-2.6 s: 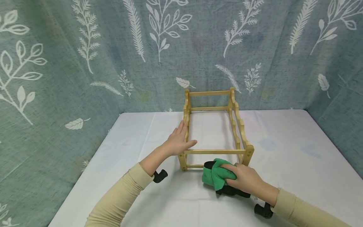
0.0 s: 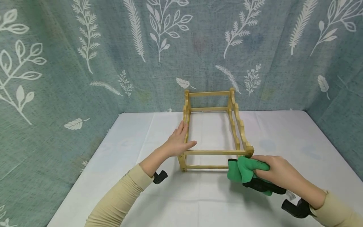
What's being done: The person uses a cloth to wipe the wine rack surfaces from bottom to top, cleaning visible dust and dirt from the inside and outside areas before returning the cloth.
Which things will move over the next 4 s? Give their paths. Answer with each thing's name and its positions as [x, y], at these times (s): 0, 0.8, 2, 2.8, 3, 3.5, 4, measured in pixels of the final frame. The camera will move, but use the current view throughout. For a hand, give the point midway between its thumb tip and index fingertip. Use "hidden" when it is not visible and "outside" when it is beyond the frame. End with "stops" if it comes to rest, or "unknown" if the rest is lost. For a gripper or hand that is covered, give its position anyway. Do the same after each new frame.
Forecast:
green cloth with black trim: [248, 172] [243, 181] [250, 168] [196, 164] [187, 163] [223, 163] [217, 168]
right hand: [245, 163] [240, 174] [245, 163] [193, 160] [183, 160] [220, 160] [213, 163]

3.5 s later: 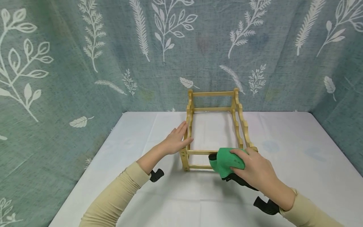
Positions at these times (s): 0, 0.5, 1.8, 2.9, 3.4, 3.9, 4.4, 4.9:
green cloth with black trim: [226, 163] [221, 168] [188, 161] [266, 153] [291, 158] [296, 159] [260, 121] [219, 117]
wooden wine rack: [217, 129] [217, 129] [217, 129] [217, 133] [223, 141] [227, 146] stops
right hand: [224, 160] [216, 163] [185, 158] [263, 144] [287, 148] [292, 148] [253, 112] [212, 111]

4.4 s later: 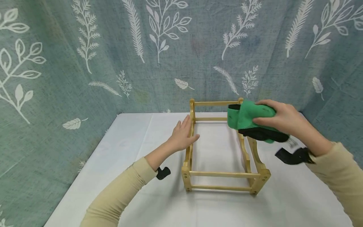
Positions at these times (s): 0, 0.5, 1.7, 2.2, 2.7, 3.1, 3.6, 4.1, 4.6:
green cloth with black trim: [253, 120] [214, 117] [224, 121] [206, 121] [208, 123] [208, 123] [208, 121] [208, 123] [219, 124]
right hand: [246, 112] [206, 111] [223, 115] [202, 117] [204, 120] [201, 123] [196, 130] [203, 128] [215, 128]

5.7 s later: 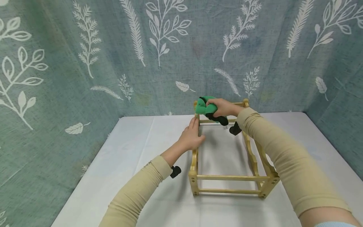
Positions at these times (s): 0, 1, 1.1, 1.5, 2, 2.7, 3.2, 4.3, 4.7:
green cloth with black trim: [208, 108] [227, 104] [230, 104] [229, 104] [205, 106] [221, 103] [231, 100] [249, 114] [249, 114]
right hand: [202, 113] [223, 105] [227, 104] [224, 105] [199, 108] [216, 104] [226, 100] [243, 113] [242, 114]

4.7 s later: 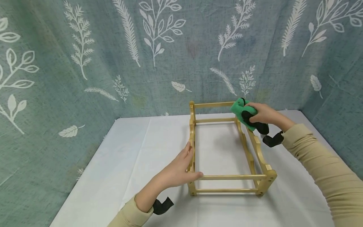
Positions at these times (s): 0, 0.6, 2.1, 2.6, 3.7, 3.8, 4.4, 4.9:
green cloth with black trim: [244, 113] [245, 113] [245, 128] [238, 133] [256, 119] [256, 120] stops
wooden wine rack: [223, 147] [224, 147] [209, 146] [205, 139] [208, 137] [209, 134] [212, 128] [213, 126]
left hand: [191, 159] [190, 158] [161, 135] [158, 121] [166, 144] [165, 140] [163, 128] [161, 123]
right hand: [238, 114] [239, 114] [237, 129] [232, 132] [250, 120] [250, 122] [248, 123] [246, 124]

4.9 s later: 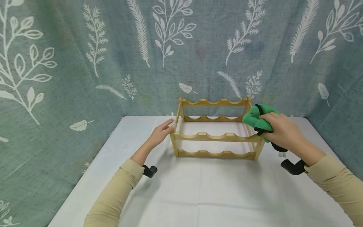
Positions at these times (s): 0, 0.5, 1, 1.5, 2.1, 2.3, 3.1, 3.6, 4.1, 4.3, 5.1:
green cloth with black trim: [259, 122] [200, 166] [175, 163] [201, 163] [247, 164] [240, 165] [182, 166] [180, 167] [182, 166] [186, 165] [180, 173]
left hand: [168, 122] [176, 119] [175, 121] stops
right hand: [252, 127] [197, 171] [171, 165] [199, 165] [244, 166] [237, 168] [178, 165] [176, 173] [178, 167] [179, 162] [178, 172]

